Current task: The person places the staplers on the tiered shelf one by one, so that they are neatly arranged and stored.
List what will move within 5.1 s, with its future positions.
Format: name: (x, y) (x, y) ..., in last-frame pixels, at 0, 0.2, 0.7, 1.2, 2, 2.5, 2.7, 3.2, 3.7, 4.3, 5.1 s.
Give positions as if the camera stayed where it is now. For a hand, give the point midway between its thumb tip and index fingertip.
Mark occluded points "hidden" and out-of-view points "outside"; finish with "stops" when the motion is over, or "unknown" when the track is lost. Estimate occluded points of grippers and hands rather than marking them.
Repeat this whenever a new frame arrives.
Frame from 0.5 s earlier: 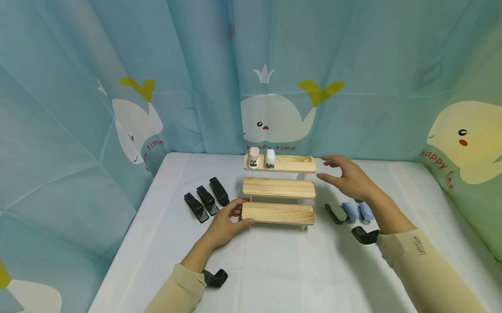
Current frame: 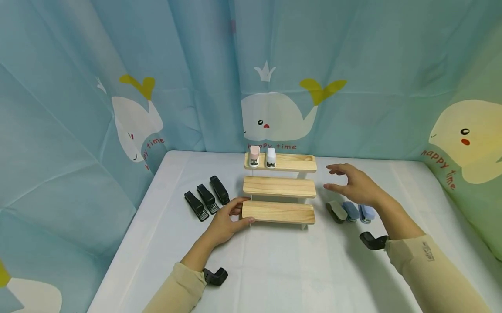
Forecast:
right hand: (335, 177) (335, 183) (337, 199) (338, 207) (340, 209) (337, 210) (337, 210) (341, 212) (342, 213) (341, 212) (339, 208)

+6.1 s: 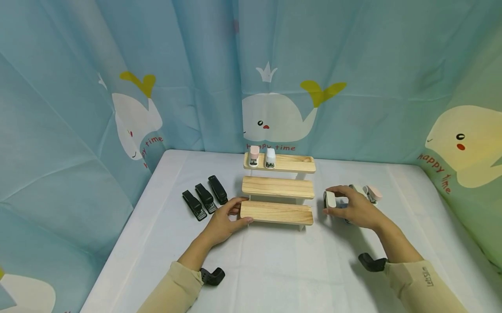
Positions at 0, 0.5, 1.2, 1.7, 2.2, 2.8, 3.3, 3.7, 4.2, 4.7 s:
gray-green mini stapler: (330, 200) (331, 191) (330, 181) (329, 174) (326, 167) (319, 164) (312, 161) (305, 161) (299, 159) (292, 157)
right hand: (335, 200) (337, 191) (336, 181) (335, 174) (331, 168) (325, 164) (317, 162) (310, 161) (303, 159) (296, 157)

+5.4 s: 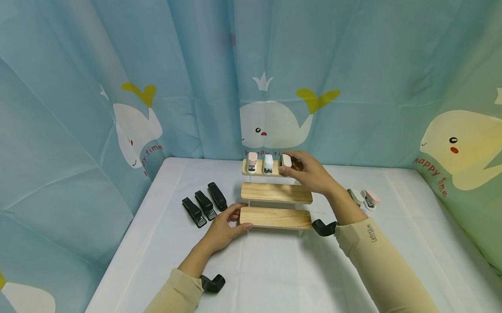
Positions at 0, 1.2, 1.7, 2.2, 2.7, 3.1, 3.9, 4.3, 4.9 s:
right hand: (290, 161) (289, 161) (293, 161) (302, 162) (313, 164) (320, 169) (331, 182) (334, 191) (342, 200)

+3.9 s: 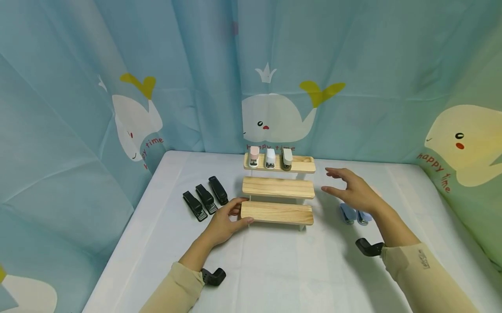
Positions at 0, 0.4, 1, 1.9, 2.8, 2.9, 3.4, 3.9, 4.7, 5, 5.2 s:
blue mini stapler: (348, 213) (348, 213) (348, 213) (348, 213) (346, 210) (346, 210) (345, 211) (342, 209) (339, 202) (336, 198) (334, 195)
right hand: (334, 178) (337, 186) (344, 195) (348, 207) (353, 212) (353, 212) (352, 213) (349, 210) (344, 202) (341, 199) (338, 196)

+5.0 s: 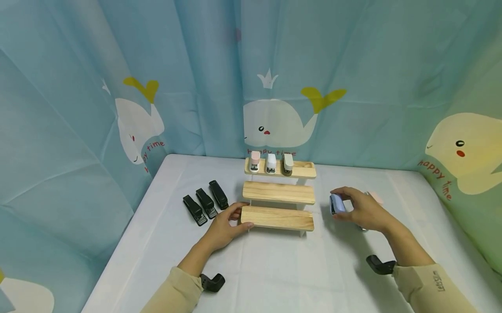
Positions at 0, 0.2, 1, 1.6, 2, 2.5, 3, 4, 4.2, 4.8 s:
blue mini stapler: (336, 204) (335, 201) (329, 191) (325, 179) (323, 176) (320, 171) (313, 168) (306, 163) stops
right hand: (341, 205) (339, 202) (334, 191) (330, 179) (328, 176) (326, 171) (319, 167) (311, 162) stops

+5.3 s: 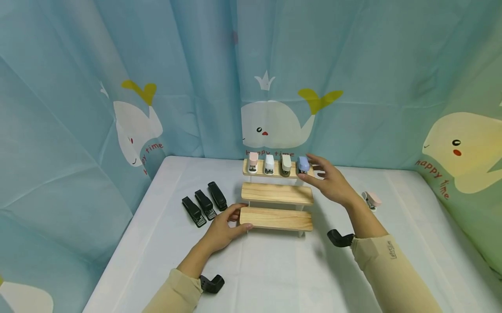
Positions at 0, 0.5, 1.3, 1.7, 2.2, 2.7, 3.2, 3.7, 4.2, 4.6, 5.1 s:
right hand: (313, 165) (319, 168) (336, 178) (348, 188) (362, 200) (369, 207) (371, 212) (370, 215) stops

